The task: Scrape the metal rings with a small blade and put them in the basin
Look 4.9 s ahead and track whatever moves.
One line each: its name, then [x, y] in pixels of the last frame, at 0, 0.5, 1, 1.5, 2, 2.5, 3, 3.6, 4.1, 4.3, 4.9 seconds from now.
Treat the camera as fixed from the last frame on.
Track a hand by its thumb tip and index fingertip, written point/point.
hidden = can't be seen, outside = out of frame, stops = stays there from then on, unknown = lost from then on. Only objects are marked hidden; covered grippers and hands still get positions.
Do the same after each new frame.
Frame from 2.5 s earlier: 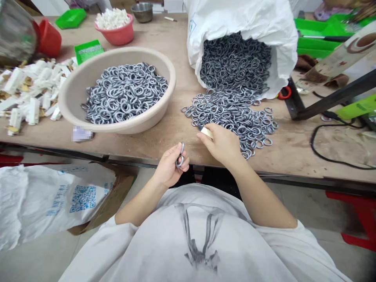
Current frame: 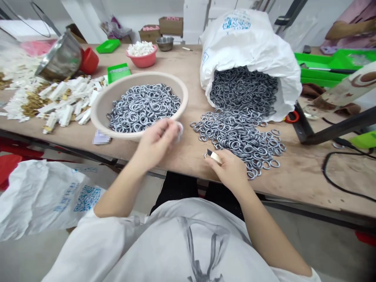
small blade with a pale handle: [214, 156] [220, 154] [229, 153] [221, 158] [209, 162] [211, 145] [211, 139] [218, 155] [206, 163] [207, 146] [208, 149]
metal ring: hidden hidden [214, 153] [206, 158] [204, 159] [205, 178] [187, 157] hidden hidden hidden hidden
metal ring: hidden hidden hidden hidden hidden hidden hidden [205, 158] [201, 159] [202, 169] hidden
metal ring: hidden hidden hidden hidden hidden hidden [203, 142] [203, 142] [203, 142] [203, 142] [200, 153]
left hand: [181, 126]/[179, 134] [150, 93]/[145, 93] [152, 87]/[144, 86] [209, 155]/[203, 167] [207, 155]/[202, 166] [206, 169]/[199, 183] [191, 158]/[191, 155] [208, 154]/[201, 166] [204, 157]/[196, 167] [204, 162]/[195, 174] [194, 150]/[191, 157]
right hand: [206, 158]/[211, 159] [214, 154]/[213, 156] [218, 150]/[217, 154] [211, 155]/[211, 160] [206, 165]/[207, 173] [208, 148]/[209, 159] [209, 141]/[211, 143] [208, 154]/[216, 165] [200, 165]/[211, 176] [204, 148]/[208, 161] [203, 152]/[203, 155]

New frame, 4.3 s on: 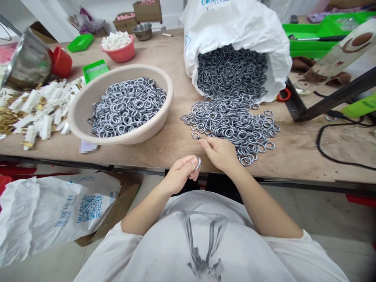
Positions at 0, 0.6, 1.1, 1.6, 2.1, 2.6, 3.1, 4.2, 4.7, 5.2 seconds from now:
small blade with a pale handle: [200, 139] [202, 141] [210, 143] [207, 143] [201, 150] [205, 136] [201, 125] [200, 161] [193, 126] [210, 139]
metal ring: [195, 136] [194, 147] [203, 158] [206, 162] [193, 152] [196, 165] [179, 153] hidden hidden hidden
left hand: [198, 156]/[191, 170] [187, 145]/[186, 152] [205, 152]/[200, 165] [206, 156]/[202, 171] [194, 147]/[191, 165] [196, 155]/[191, 174] [182, 149]/[185, 149] [198, 154]/[192, 164] [133, 109]/[142, 105] [189, 142]/[190, 142]
right hand: [197, 141]/[204, 153] [197, 145]/[198, 148] [198, 144]/[200, 149] [199, 143]/[201, 150] [199, 152]/[199, 157] [203, 138]/[209, 151] [199, 128]/[199, 130] [194, 164]/[206, 172] [191, 130]/[196, 128] [200, 139]/[202, 148]

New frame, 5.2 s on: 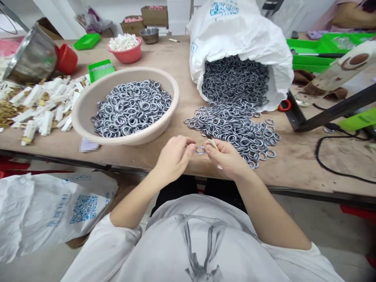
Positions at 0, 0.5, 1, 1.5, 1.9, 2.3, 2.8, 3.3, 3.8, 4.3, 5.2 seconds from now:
small blade with a pale handle: [214, 145] [207, 150] [198, 161] [189, 124] [203, 146] [207, 153] [198, 140] [190, 126] [204, 157] [193, 163] [183, 122]
metal ring: [200, 150] [196, 155] [195, 155] [185, 158] [184, 169] hidden hidden hidden hidden hidden hidden
metal ring: hidden hidden hidden hidden [193, 155] [192, 157] [194, 169] [180, 157] hidden hidden hidden
metal ring: hidden hidden hidden hidden hidden hidden hidden hidden [192, 157] [189, 158] [181, 163]
metal ring: hidden hidden hidden hidden [182, 122] [182, 122] [182, 122] [182, 122] [182, 122] [182, 122] [187, 143]
left hand: [193, 146]/[194, 146] [196, 146]/[194, 162] [197, 147]/[192, 163] [185, 153]/[188, 157] [188, 147]/[195, 160] [194, 151]/[192, 163] [194, 160]/[191, 175] [180, 152]/[184, 157] [193, 151]/[192, 162] [191, 153]/[189, 163] [181, 157]/[184, 162]
right hand: [205, 144]/[206, 153] [202, 154]/[202, 160] [195, 164]/[200, 171] [190, 128]/[192, 125] [193, 146]/[191, 152] [200, 157]/[202, 160] [195, 141]/[202, 151] [189, 131]/[190, 133] [192, 159]/[195, 155] [191, 166]/[199, 174] [184, 126]/[186, 123]

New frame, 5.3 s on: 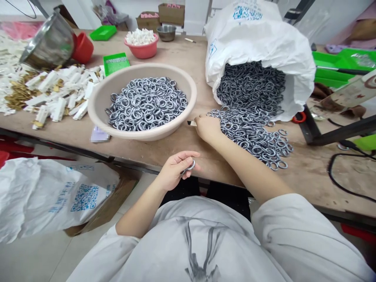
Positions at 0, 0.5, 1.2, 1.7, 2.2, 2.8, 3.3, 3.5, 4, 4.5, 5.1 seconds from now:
small blade with a pale handle: [192, 123] [216, 152] [207, 165] [221, 143] [219, 140] [228, 151] [221, 154] [217, 162] [209, 125] [228, 134] [226, 151]
metal ring: [204, 146] [205, 158] [208, 159] [201, 164] hidden hidden hidden hidden hidden hidden hidden
metal ring: hidden hidden hidden hidden [211, 148] [213, 159] [215, 168] [205, 160] [187, 153] hidden hidden
left hand: [194, 158]/[196, 158] [207, 152]/[208, 167] [211, 153]/[200, 165] [205, 159]/[197, 171] [193, 147]/[189, 158] [217, 155]/[209, 164] [219, 162]/[209, 171] [209, 157]/[205, 164] [192, 150]/[190, 158] [202, 147]/[203, 147] [218, 155]/[208, 166]
right hand: [196, 125]/[197, 124] [206, 153]/[204, 159] [205, 167]/[212, 175] [216, 143]/[221, 150] [214, 142]/[214, 149] [220, 153]/[227, 166] [220, 157]/[227, 171] [218, 160]/[223, 170] [208, 128]/[212, 125] [220, 136]/[221, 144] [219, 154]/[218, 165]

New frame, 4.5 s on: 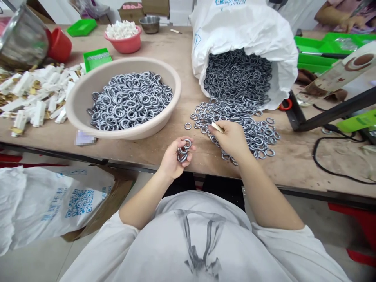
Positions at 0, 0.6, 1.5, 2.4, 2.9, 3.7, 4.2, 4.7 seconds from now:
small blade with a pale handle: [216, 127] [212, 144] [184, 127] [210, 150] [208, 138] [211, 135] [216, 147] [206, 163]
metal ring: hidden [199, 152] [176, 153] hidden hidden hidden hidden hidden
metal ring: [187, 126] [187, 126] hidden [195, 153] [198, 165] hidden hidden hidden
metal ring: hidden hidden hidden hidden hidden [201, 143] [204, 159] [200, 159]
left hand: [189, 141]/[191, 141] [204, 149]/[197, 160] [179, 151]/[181, 153] [199, 149]/[195, 158] [201, 157]/[195, 167] [194, 148]/[190, 158] [206, 158]/[201, 167] [202, 159]/[195, 170]
right hand: [208, 129]/[210, 137] [204, 147]/[206, 158] [188, 127]/[189, 128] [199, 152]/[204, 158] [204, 142]/[212, 153] [198, 138]/[203, 143] [206, 152]/[205, 156] [207, 163]/[207, 170]

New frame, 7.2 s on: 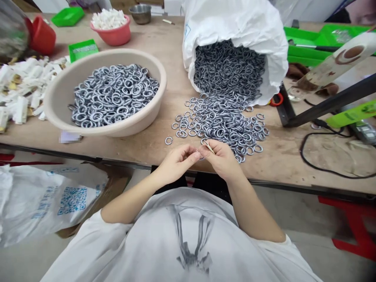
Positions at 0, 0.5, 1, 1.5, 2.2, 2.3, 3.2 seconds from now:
small blade with a pale handle: [209, 147] [194, 150] [192, 157] [198, 139] [184, 150] [187, 150] [182, 134]
metal ring: [200, 156] [189, 161] [182, 155] [184, 165] [166, 172] hidden hidden
metal ring: [169, 141] [169, 141] [169, 141] [169, 141] [172, 160] [175, 159] [169, 160]
left hand: [202, 155]/[199, 160] [196, 157]/[193, 169] [184, 150]/[182, 163] [184, 156]/[178, 171] [171, 149]/[176, 163] [177, 149]/[178, 165] [171, 154]/[174, 157]
right hand: [197, 147]/[202, 155] [190, 156]/[191, 158] [188, 159]/[191, 163] [193, 144]/[196, 155] [173, 148]/[178, 155] [176, 151]/[180, 156] [182, 137]/[186, 133]

